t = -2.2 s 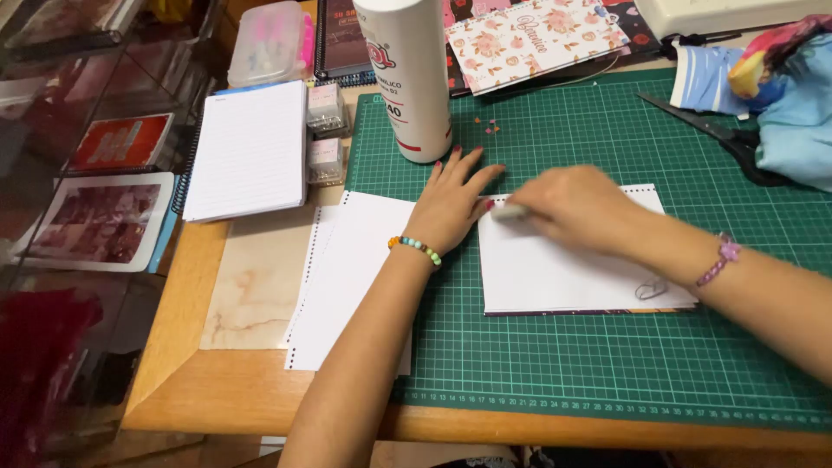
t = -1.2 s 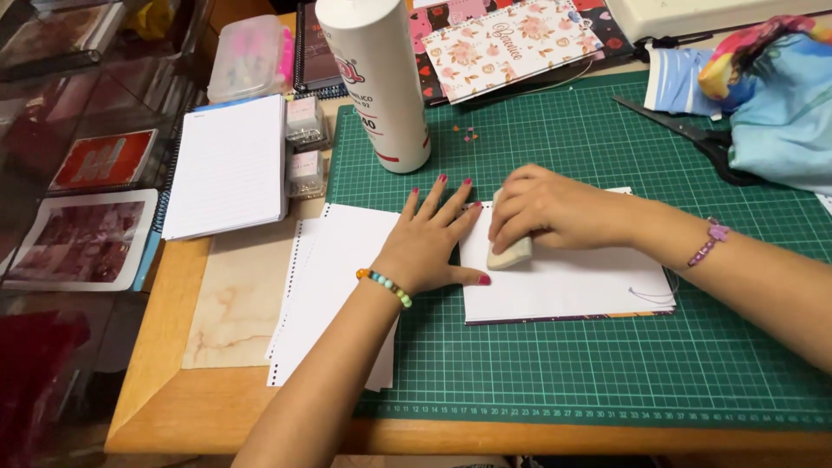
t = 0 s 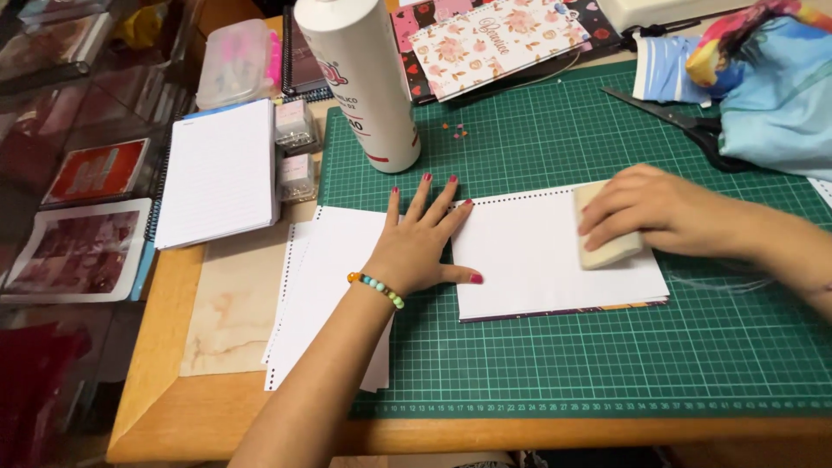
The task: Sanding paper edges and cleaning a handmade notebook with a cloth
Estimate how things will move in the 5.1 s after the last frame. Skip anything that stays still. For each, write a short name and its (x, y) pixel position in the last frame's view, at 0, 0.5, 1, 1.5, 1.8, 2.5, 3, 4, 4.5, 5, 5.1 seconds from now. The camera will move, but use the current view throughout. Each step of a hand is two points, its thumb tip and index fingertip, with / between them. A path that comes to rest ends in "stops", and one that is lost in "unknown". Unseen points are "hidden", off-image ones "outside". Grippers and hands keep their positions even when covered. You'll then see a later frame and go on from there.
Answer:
beige rectangular sanding block: (607, 226) (602, 176) (612, 224) (612, 185) (607, 221) (609, 227) (616, 228) (602, 147) (539, 207) (595, 287) (613, 289)
left hand: (481, 282)/(469, 203) (546, 254)/(545, 175) (569, 265)/(564, 187) (571, 266)/(564, 189) (570, 266)/(563, 189) (569, 267)/(563, 187) (569, 264)/(564, 186) (481, 165)/(478, 182) (499, 234)/(514, 203) (499, 239)/(522, 212) (499, 238)/(524, 212)
right hand: (622, 222)/(588, 254) (624, 176)/(596, 167) (629, 231)/(613, 223) (625, 197)/(619, 186) (618, 232)/(606, 220) (624, 241)/(612, 228) (633, 242)/(619, 232) (592, 147)/(581, 128) (558, 210)/(540, 202) (603, 286)/(573, 296) (626, 295)/(589, 298)

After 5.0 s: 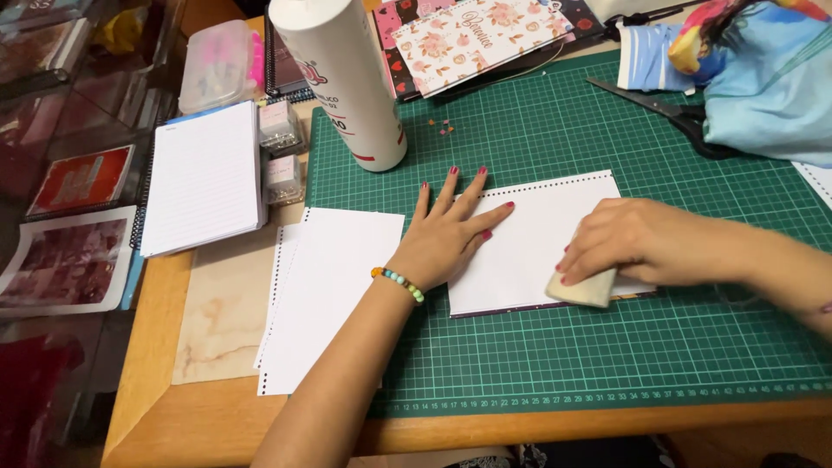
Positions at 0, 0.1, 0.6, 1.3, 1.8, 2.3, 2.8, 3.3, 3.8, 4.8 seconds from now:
beige rectangular sanding block: (584, 278) (602, 279) (609, 236) (656, 269) (657, 203) (593, 202) (596, 209) (587, 196) (572, 261) (545, 268)
left hand: (488, 234)/(510, 206) (487, 233)/(512, 205) (489, 233)/(513, 206) (488, 235)/(511, 208) (492, 232)/(510, 204) (566, 215)/(544, 168) (535, 198)/(542, 204) (710, 315)/(635, 289) (745, 330)/(662, 239) (743, 332)/(650, 254)
right hand: (591, 277)/(562, 288) (615, 284)/(578, 289) (636, 230)/(585, 238) (683, 256)/(625, 284) (655, 205)/(629, 166) (582, 192)/(562, 171) (578, 211)/(566, 186) (598, 203)/(580, 198) (591, 260)/(583, 266) (557, 277)/(556, 274)

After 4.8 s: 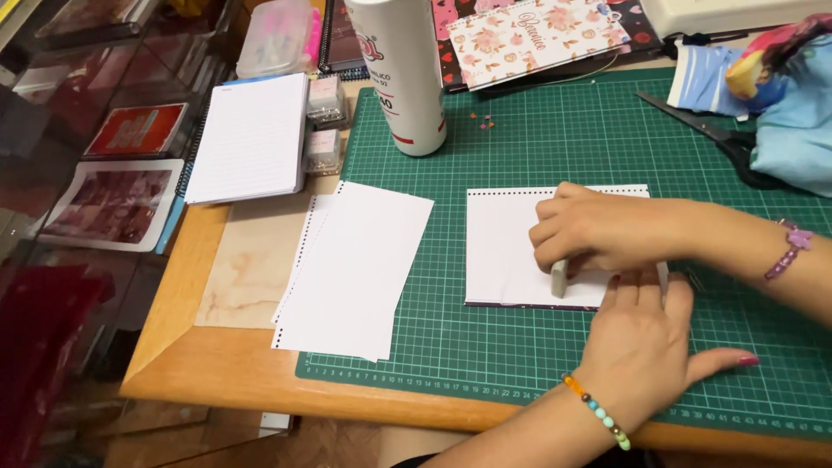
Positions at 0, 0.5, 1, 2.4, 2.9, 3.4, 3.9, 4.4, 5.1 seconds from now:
beige rectangular sanding block: (560, 270) (478, 279) (516, 275) (554, 207) (487, 265) (519, 254) (499, 258) (522, 228) (495, 229)
left hand: (751, 358)/(668, 272) (744, 361)/(678, 246) (746, 365)/(673, 256) (666, 304)/(621, 253) (672, 311)/(613, 252) (675, 312)/(614, 261) (670, 315)/(614, 259) (676, 319)/(614, 281) (678, 324)/(615, 286)
right hand: (571, 281)/(570, 277) (479, 279)/(490, 278) (514, 276)/(522, 277) (568, 212)/(523, 208) (486, 256)/(501, 259) (526, 251)/(541, 251) (503, 248)/(500, 253) (528, 251)/(500, 250) (499, 251)/(474, 257)

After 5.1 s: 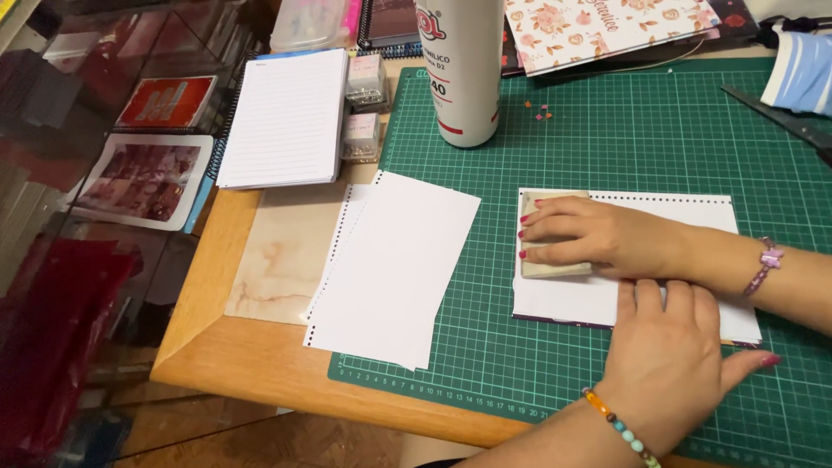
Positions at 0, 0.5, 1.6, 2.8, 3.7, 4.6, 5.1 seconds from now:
beige rectangular sanding block: (555, 234) (550, 232) (576, 202) (622, 136) stops
left hand: (773, 360)/(689, 305) (770, 356)/(688, 304) (755, 344)/(682, 276) (573, 176)/(578, 183) (733, 184)/(730, 195) outside outside
right hand: (557, 258)/(526, 262) (547, 261)/(518, 255) (587, 203)/(556, 191) (694, 147)/(682, 138) (801, 211)/(792, 203) outside outside

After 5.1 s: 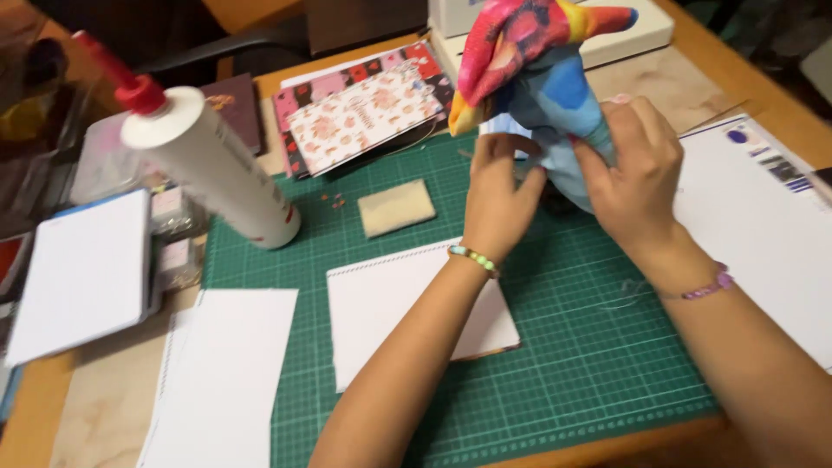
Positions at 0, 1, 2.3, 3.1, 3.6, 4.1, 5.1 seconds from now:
colorful blue printed cloth: (549, 97) (616, 234) (641, 255) (671, 252) (642, 287) (657, 276) (598, 231)
left hand: (538, 170)/(539, 151) (565, 285)/(571, 240) (578, 228)/(587, 220) (664, 301)/(633, 210) (626, 210)/(628, 206) (639, 198)/(630, 226) (483, 310)/(466, 257)
right hand: (578, 134)/(599, 111) (640, 217)/(656, 169) (671, 280)/(629, 245) (712, 173)/(705, 172) (661, 259)/(648, 225) (676, 214)/(670, 172) (515, 240)/(496, 246)

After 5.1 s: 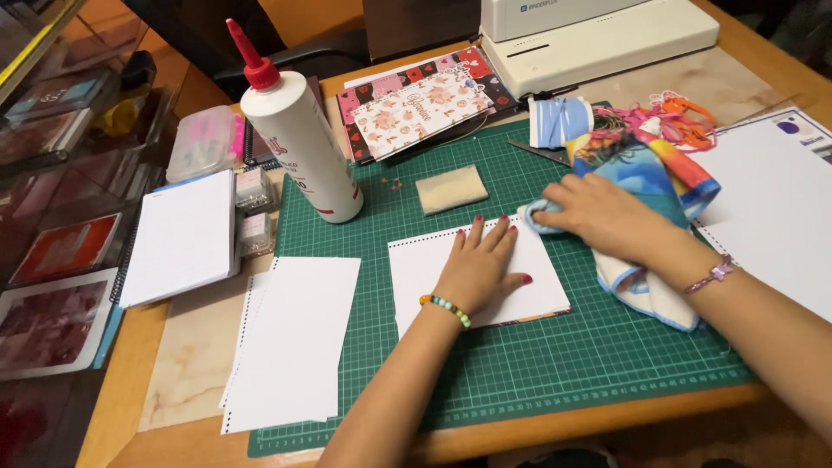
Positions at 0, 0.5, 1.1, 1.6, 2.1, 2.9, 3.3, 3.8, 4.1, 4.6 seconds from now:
colorful blue printed cloth: (643, 208) (636, 224) (620, 228) (624, 227) (634, 228) (643, 232) (640, 231) (605, 226) (610, 225) (634, 230)
right hand: (562, 215)/(543, 220) (602, 270)/(556, 275) (575, 293)/(560, 303) (582, 292)/(572, 300) (586, 291)/(575, 299) (593, 295)/(579, 302) (594, 295)/(581, 302) (556, 288)/(543, 304) (569, 288)/(557, 302) (591, 295)/(581, 304)

